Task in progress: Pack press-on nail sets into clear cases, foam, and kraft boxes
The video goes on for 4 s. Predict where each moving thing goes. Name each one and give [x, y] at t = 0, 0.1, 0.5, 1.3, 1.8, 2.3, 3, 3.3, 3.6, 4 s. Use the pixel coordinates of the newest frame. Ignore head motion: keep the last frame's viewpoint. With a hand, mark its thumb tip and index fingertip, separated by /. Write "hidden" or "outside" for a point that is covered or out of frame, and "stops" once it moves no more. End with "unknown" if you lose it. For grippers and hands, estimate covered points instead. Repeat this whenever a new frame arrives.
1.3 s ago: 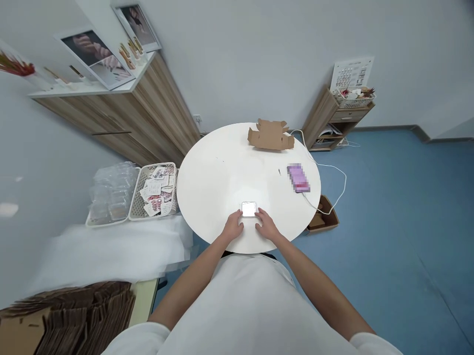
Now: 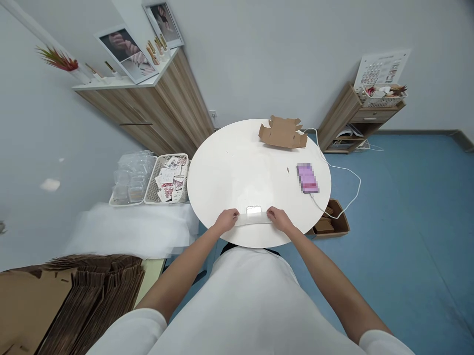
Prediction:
white foam wrapping sheet: [253, 200] [252, 200] [253, 202] [255, 213] [254, 207] [258, 211] [257, 216] [256, 211] [252, 211] [259, 210]
left hand: [236, 218]/[239, 217] [235, 214]/[237, 212] [236, 215]/[244, 205] [250, 237]/[252, 231] [245, 220]/[247, 214] [242, 217]/[241, 214] [253, 234]/[255, 223] [250, 218]/[252, 218] [242, 213]/[240, 215] [243, 217]/[245, 206]
right hand: [270, 215]/[267, 216] [270, 212]/[267, 213] [269, 215]/[263, 213] [261, 236]/[262, 231] [260, 214]/[260, 215] [274, 215]/[270, 214] [262, 233]/[259, 223] [261, 219]/[261, 216] [260, 211]/[262, 211] [272, 213]/[278, 202]

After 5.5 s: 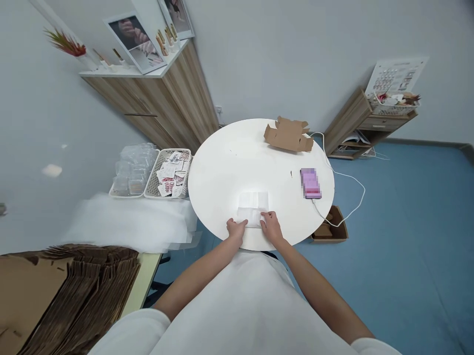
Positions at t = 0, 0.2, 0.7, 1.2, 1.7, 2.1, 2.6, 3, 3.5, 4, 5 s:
white foam wrapping sheet: [252, 211] [252, 211] [256, 208] [246, 206] [245, 203] [242, 207] [246, 208] [245, 207] [244, 208] [221, 192] [203, 176]
right hand: [264, 222]/[261, 214] [262, 223]/[260, 215] [260, 218]/[257, 216] [250, 221]/[248, 215] [244, 228]/[240, 209] [243, 215]/[244, 213] [250, 210]/[258, 203] [250, 206]/[253, 211] [252, 217]/[256, 210] [225, 200]/[228, 193] [209, 186]/[214, 179]

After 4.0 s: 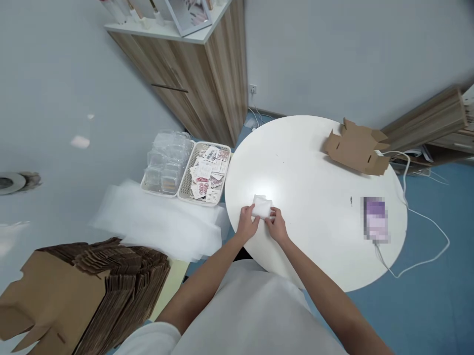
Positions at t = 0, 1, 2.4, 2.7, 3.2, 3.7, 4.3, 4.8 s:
white foam wrapping sheet: [261, 207] [241, 182] stops
kraft cardboard mailer box: [53, 304] [53, 304] [44, 330] [34, 334] [24, 343] outside [33, 322] [200, 271]
left hand: [257, 218]/[254, 206] [243, 204]/[233, 190] [74, 345]/[78, 332] [75, 347]/[82, 335] [53, 351]/[71, 339] outside outside [192, 289]/[181, 277]
right hand: [267, 220]/[270, 210] [250, 199]/[255, 189] [93, 300]/[97, 289] [85, 297]/[89, 298] [73, 345]/[86, 326] unknown

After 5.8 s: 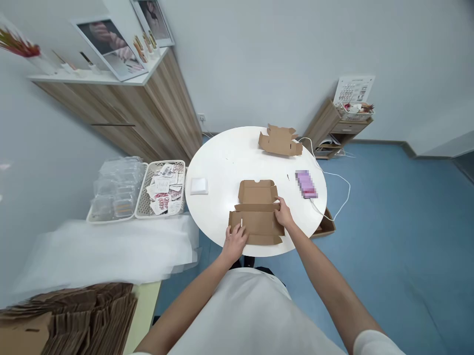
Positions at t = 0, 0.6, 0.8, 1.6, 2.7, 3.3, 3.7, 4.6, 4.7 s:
left hand: [243, 243]/[249, 236] [241, 236]/[248, 237] [244, 234]/[250, 237] [255, 235]/[255, 206] [241, 225]/[240, 216] [239, 220]/[238, 217] [240, 222]/[238, 218] [250, 240]/[248, 209] [251, 241]/[248, 210]
right hand: [278, 211]/[276, 198] [280, 201]/[285, 198] [276, 200]/[277, 198] [272, 229]/[269, 203] [267, 230]/[260, 208] [267, 239]/[259, 212] [267, 239]/[259, 213] [279, 227]/[278, 217] [278, 227]/[274, 216]

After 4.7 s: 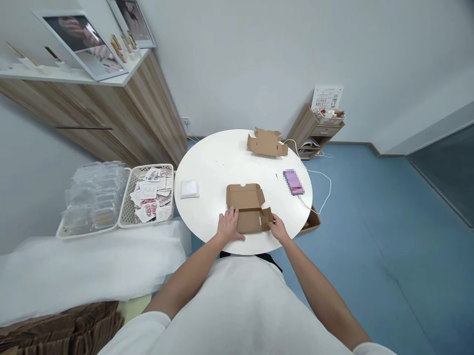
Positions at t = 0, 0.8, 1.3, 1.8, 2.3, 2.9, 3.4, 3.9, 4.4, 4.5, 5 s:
white foam wrapping sheet: [190, 188] [190, 188] [190, 188] [190, 188] [190, 188] [190, 188] [193, 194] [232, 201] [260, 206] [260, 207] [263, 204]
kraft cardboard mailer box: [247, 209] [246, 210] [249, 205] [256, 198] stops
left hand: [245, 241]/[240, 210] [232, 232]/[229, 220] [238, 227]/[234, 218] [246, 218]/[241, 211] [237, 226]/[228, 220] [186, 194]/[178, 189] [189, 199]/[188, 193] [225, 209]/[224, 202] [258, 216]/[252, 207] [258, 216]/[253, 208] [234, 188]/[238, 193]
right hand: [269, 224]/[266, 214] [263, 224]/[263, 223] [265, 217]/[267, 216] [269, 215]/[269, 209] [274, 216]/[282, 206] [203, 196]/[207, 192] [201, 196]/[204, 194] [240, 207]/[242, 204] [264, 216]/[261, 210] [265, 217]/[260, 211] [277, 183]/[270, 190]

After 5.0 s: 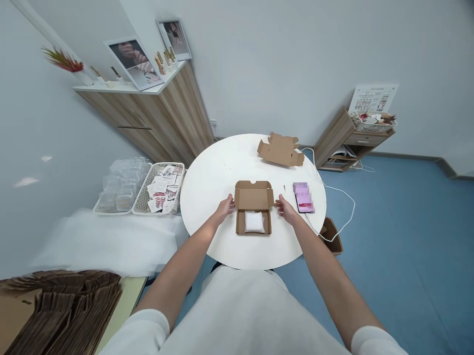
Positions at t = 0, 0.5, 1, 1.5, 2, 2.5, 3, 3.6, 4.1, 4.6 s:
kraft cardboard mailer box: [254, 208] [252, 206] [251, 219] [251, 218] [252, 220] [253, 212] [251, 209] [251, 210] [251, 212] [253, 226]
left hand: [231, 195]/[236, 200] [233, 211]/[239, 198] [229, 211]/[235, 212] [238, 224]/[231, 213] [240, 233]/[239, 216] [238, 219]/[239, 211] [236, 211]/[237, 208] [235, 211]/[238, 204] [235, 210]/[235, 205] [242, 237]/[236, 229]
right hand: [280, 196]/[273, 203] [271, 210]/[266, 197] [277, 212]/[270, 209] [269, 228]/[270, 220] [271, 231]/[268, 217] [270, 208]/[268, 204] [268, 202]/[268, 211] [267, 208]/[266, 203] [268, 212]/[267, 206] [266, 237]/[269, 230]

